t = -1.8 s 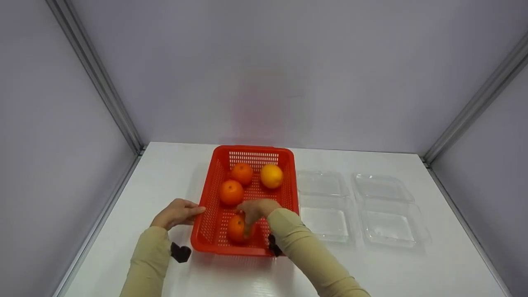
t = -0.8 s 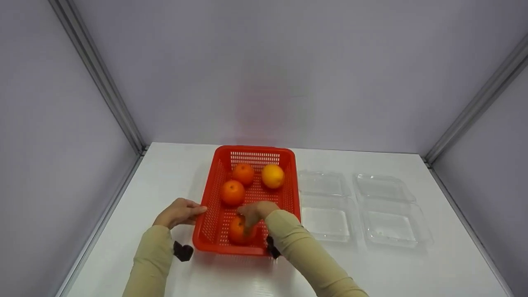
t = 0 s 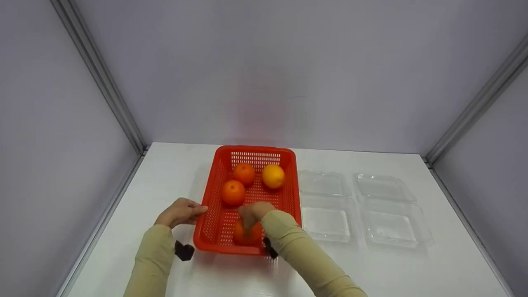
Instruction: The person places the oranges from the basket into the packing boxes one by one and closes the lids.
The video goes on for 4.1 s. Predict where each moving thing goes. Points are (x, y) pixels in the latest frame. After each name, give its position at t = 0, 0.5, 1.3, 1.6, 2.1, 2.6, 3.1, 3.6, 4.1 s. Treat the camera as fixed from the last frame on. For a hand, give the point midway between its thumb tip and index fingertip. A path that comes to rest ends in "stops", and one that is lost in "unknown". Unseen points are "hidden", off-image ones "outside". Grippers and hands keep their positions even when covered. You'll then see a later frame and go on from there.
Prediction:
orange: (248, 231) (251, 229) (249, 214) (248, 217) (252, 218) (255, 213) (259, 212) (266, 210) (270, 211)
right hand: (248, 223) (250, 225) (249, 215) (249, 217) (251, 218) (253, 213) (257, 212) (264, 209) (268, 210)

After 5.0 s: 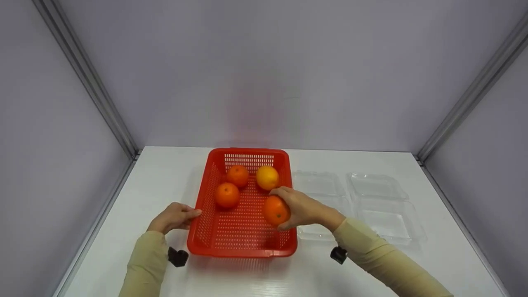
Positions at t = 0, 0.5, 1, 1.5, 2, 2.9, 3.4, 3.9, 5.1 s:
orange: (276, 210) (282, 208) (287, 208) (291, 206) (295, 205) (300, 206) (302, 208) (305, 208) (309, 212)
right hand: (274, 211) (280, 208) (284, 207) (288, 206) (291, 205) (297, 206) (299, 207) (302, 208) (306, 211)

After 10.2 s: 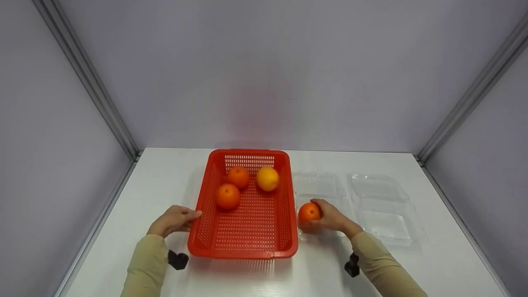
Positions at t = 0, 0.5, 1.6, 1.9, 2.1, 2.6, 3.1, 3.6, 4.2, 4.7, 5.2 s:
right hand: (309, 210) (310, 207) (308, 203) (305, 204) (303, 203) (298, 206) (295, 210) (294, 209) (291, 198) (286, 189) (282, 186)

